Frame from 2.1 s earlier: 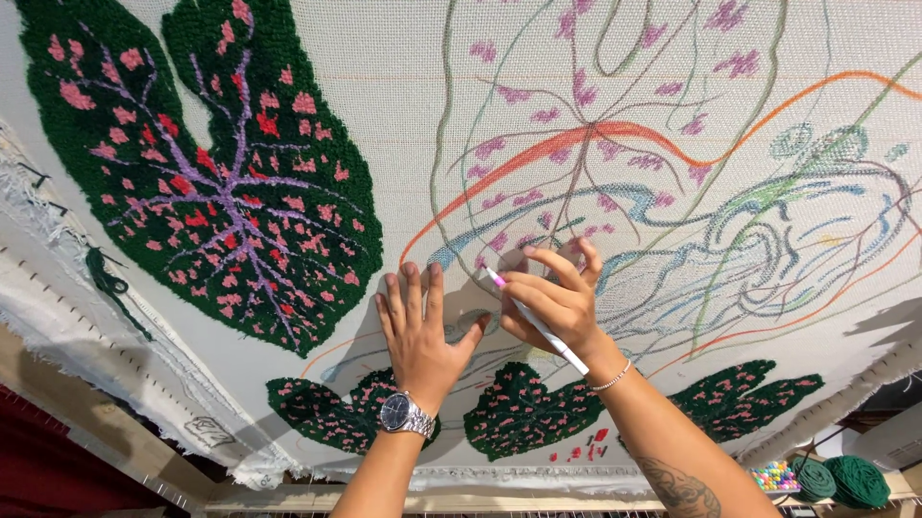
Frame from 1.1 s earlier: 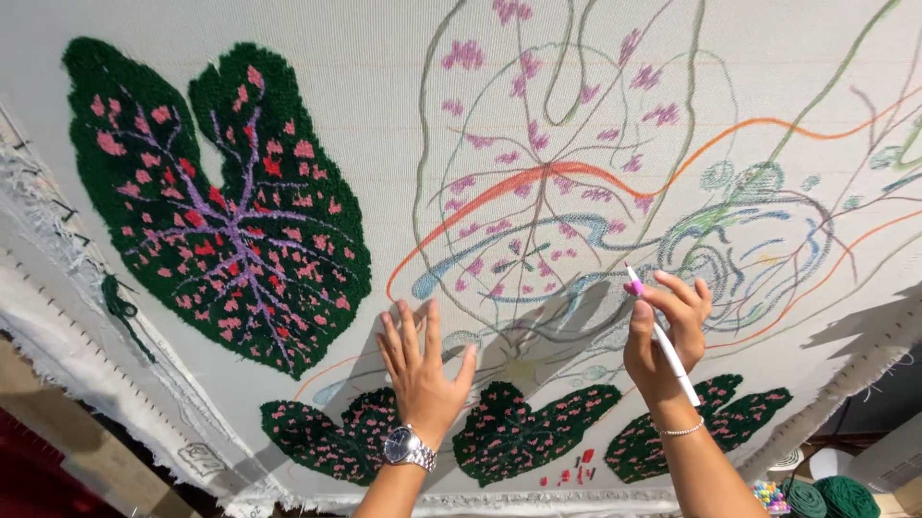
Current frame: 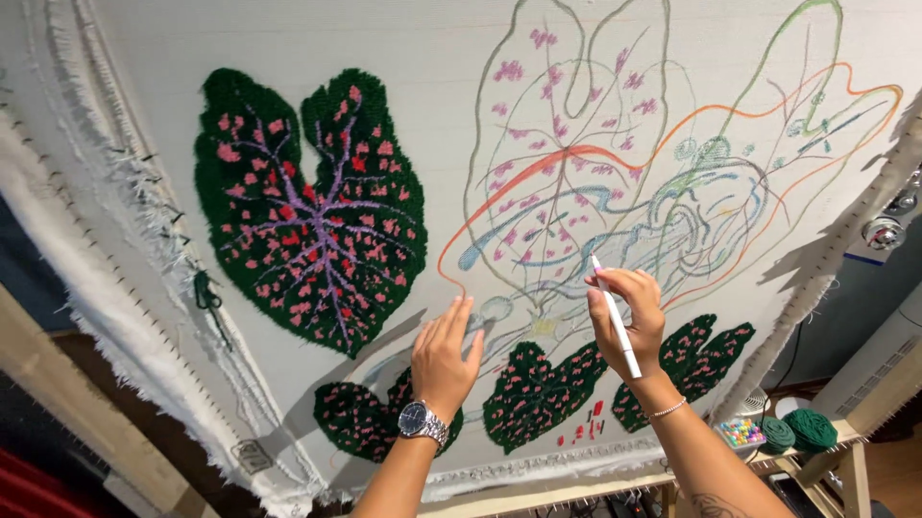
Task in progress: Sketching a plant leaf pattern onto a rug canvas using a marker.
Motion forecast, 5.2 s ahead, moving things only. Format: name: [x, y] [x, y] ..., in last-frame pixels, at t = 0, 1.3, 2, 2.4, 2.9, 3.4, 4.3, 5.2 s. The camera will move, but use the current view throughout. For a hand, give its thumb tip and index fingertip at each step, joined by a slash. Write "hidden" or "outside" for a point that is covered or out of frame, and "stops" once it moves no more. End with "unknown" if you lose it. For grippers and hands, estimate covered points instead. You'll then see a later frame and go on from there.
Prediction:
white marker with pink collar: [617, 317] [724, 314] [716, 290] [695, 285] [693, 280] [656, 248] [655, 228] [651, 230]
left hand: [479, 334]/[468, 296] [503, 320]/[478, 279] [513, 303]/[473, 254] [517, 302]/[485, 253] [534, 295]/[521, 289] [542, 270]/[510, 231] [537, 262]/[500, 216] [540, 264]/[503, 220]
right hand: [591, 291]/[602, 276] [696, 291]/[693, 279] [691, 282]/[696, 260] [678, 280]/[679, 257] [673, 272]/[681, 251] [633, 250]/[649, 219] [627, 215]/[633, 197] [621, 216]/[627, 203]

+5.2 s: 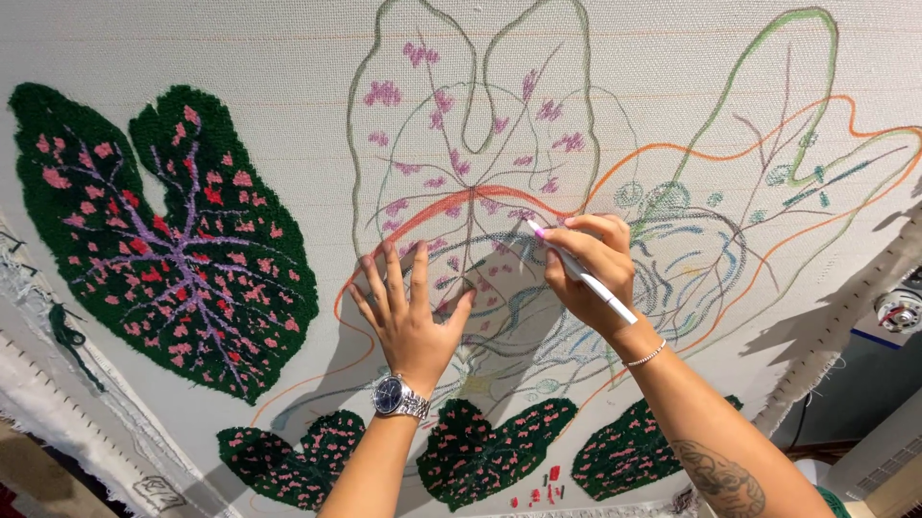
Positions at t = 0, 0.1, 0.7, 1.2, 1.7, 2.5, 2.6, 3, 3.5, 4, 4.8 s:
white marker with pink collar: [581, 269] [581, 270] [622, 252] [604, 256] [600, 272] [590, 283] [590, 284] [586, 282] [581, 282] [535, 274] [524, 270]
left hand: [470, 296]/[421, 247] [470, 296]/[421, 246] [429, 298]/[364, 262] [382, 298]/[347, 263] [381, 302]/[349, 265] [386, 303]/[353, 265] [386, 303]/[352, 267] [397, 307]/[358, 270] stops
right hand: [551, 250]/[550, 236] [552, 249]/[551, 235] [592, 229]/[596, 211] [574, 238]/[579, 219] [570, 256]/[573, 237] [558, 266]/[561, 251] [558, 264]/[560, 251] [552, 265]/[557, 250] [549, 264]/[552, 251] [502, 260]/[498, 244] [490, 262]/[489, 245]

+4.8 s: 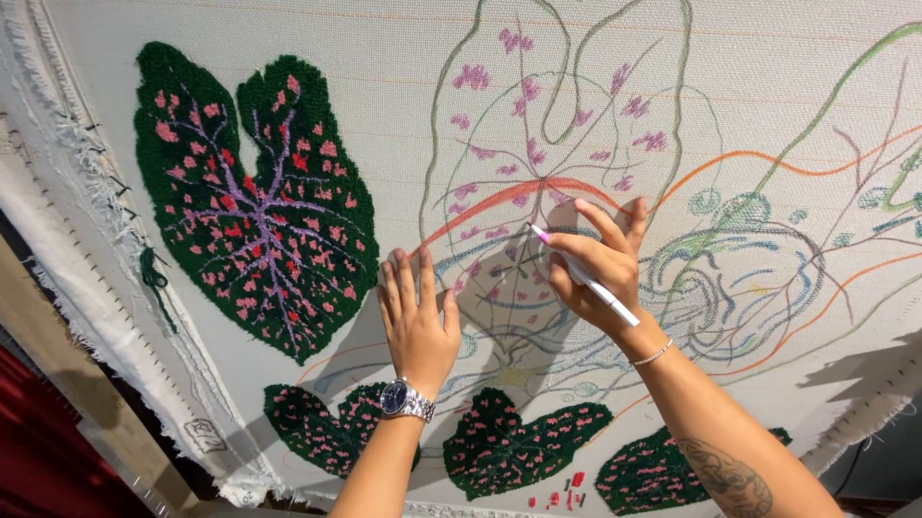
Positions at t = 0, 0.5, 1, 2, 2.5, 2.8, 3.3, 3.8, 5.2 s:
white marker with pink collar: [583, 273] [584, 273] [581, 273] [584, 277] [610, 283] [599, 303] [598, 290] stops
right hand: [550, 261]/[551, 243] [553, 256]/[552, 241] [549, 254]/[549, 239] [553, 258]/[553, 247] [578, 261]/[573, 254] [568, 283]/[560, 274] [562, 271]/[563, 261] stops

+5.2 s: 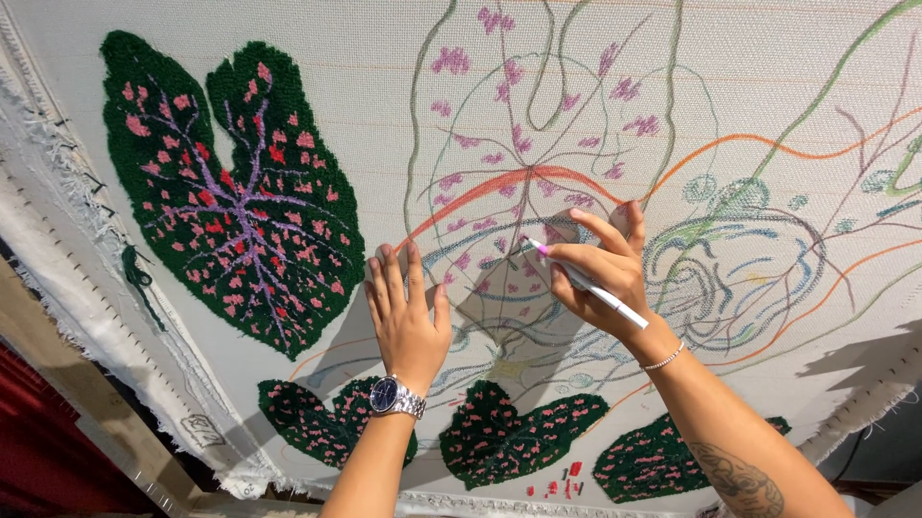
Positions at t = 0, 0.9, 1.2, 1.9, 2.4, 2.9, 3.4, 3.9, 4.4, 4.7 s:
white marker with pink collar: [586, 282] [574, 273] [543, 242] [522, 226] [513, 212] [503, 214] [504, 208] [502, 207] [503, 201] [501, 199]
right hand: [553, 267]/[549, 254] [542, 255]/[540, 243] [515, 231]/[513, 212] [491, 217]/[487, 194] [484, 204]/[480, 184] [474, 204]/[471, 189] [473, 201]/[473, 175] stops

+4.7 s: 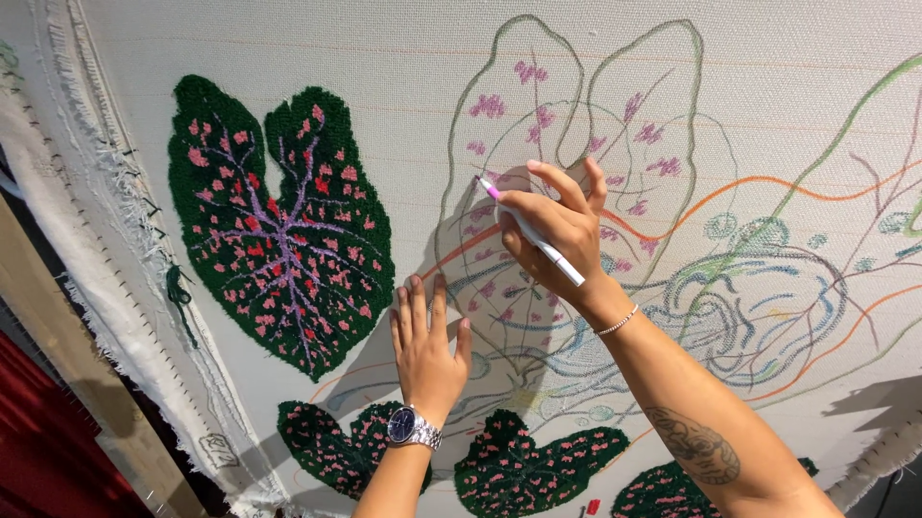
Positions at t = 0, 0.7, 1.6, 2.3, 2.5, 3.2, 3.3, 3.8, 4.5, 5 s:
left hand: [464, 321]/[439, 279] [470, 321]/[438, 280] [475, 279]/[447, 225] stops

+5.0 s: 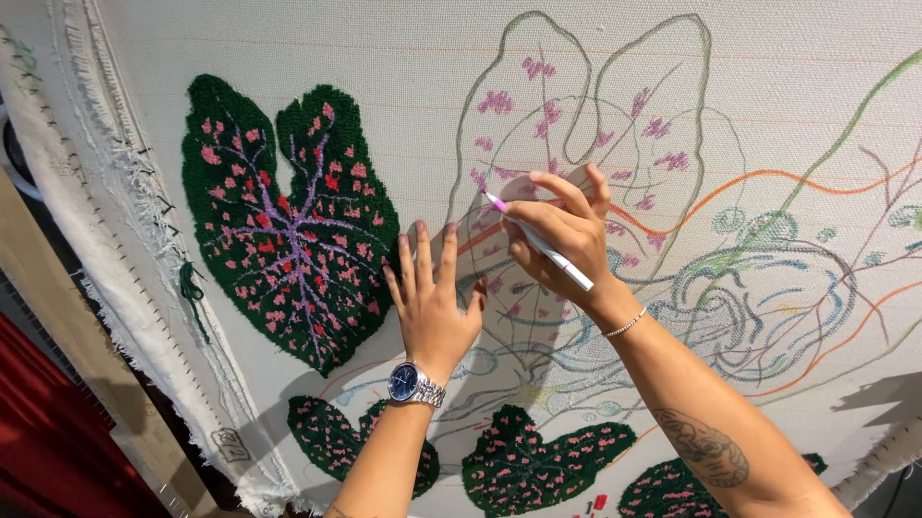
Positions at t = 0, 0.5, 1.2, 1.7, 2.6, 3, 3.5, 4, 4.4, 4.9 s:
white marker with pink collar: [537, 239] [540, 240] [545, 238] [543, 234] [583, 250] [744, 264] [713, 305] [727, 317] [769, 318] [821, 318]
left hand: [482, 284]/[452, 227] [481, 283]/[451, 227] [480, 286]/[450, 227] [483, 283]/[451, 229] [489, 288]/[454, 236] [486, 302]/[441, 260] [486, 318]/[449, 270] [540, 335]/[517, 277] [597, 361]/[592, 301] [638, 368]/[622, 367]
right hand: [509, 234]/[509, 214] [508, 233]/[512, 215] [513, 231]/[515, 213] [515, 231]/[515, 209] [554, 242]/[550, 215] [719, 239]/[725, 223] [672, 292]/[701, 266] [693, 319]/[725, 281] [738, 324]/[777, 283] [785, 323]/[833, 276]

